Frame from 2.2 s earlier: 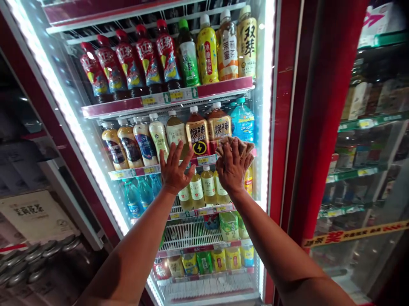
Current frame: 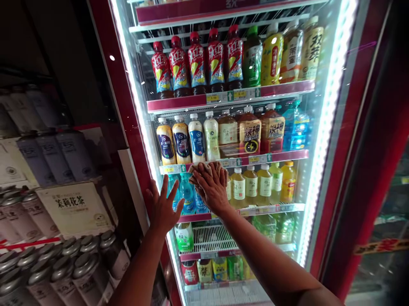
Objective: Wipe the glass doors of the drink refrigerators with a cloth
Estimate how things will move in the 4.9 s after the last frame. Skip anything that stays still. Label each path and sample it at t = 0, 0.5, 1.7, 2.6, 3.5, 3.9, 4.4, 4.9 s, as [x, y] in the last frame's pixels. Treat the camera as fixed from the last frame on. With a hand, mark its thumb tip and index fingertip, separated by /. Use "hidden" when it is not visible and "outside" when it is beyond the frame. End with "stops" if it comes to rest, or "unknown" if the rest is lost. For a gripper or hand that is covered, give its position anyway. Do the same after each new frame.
brownish cleaning cloth: [210, 176] [189, 176] [167, 187] [217, 182] [260, 176] [275, 173] [294, 170] [316, 171]
left hand: [181, 198]/[177, 180] [174, 205]/[160, 184] [170, 209]/[148, 189] [177, 196]/[163, 183] [207, 189]/[203, 173] [227, 185]/[225, 169] stops
right hand: [195, 185]/[191, 170] [175, 184]/[172, 169] [159, 198]/[151, 186] [206, 190]/[203, 176] [244, 184]/[247, 167] [258, 181]/[265, 164] [276, 177]/[284, 160] [297, 176]/[310, 159]

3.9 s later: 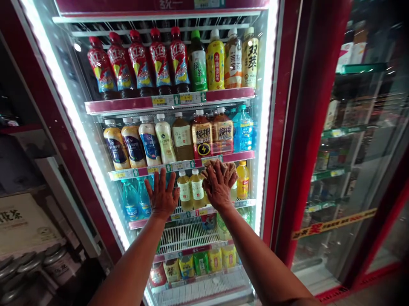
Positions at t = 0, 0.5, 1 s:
brownish cleaning cloth: [220, 174] [237, 170] [255, 171]
right hand: [207, 182]/[210, 166] [224, 177]/[227, 162] [243, 175]/[249, 160]

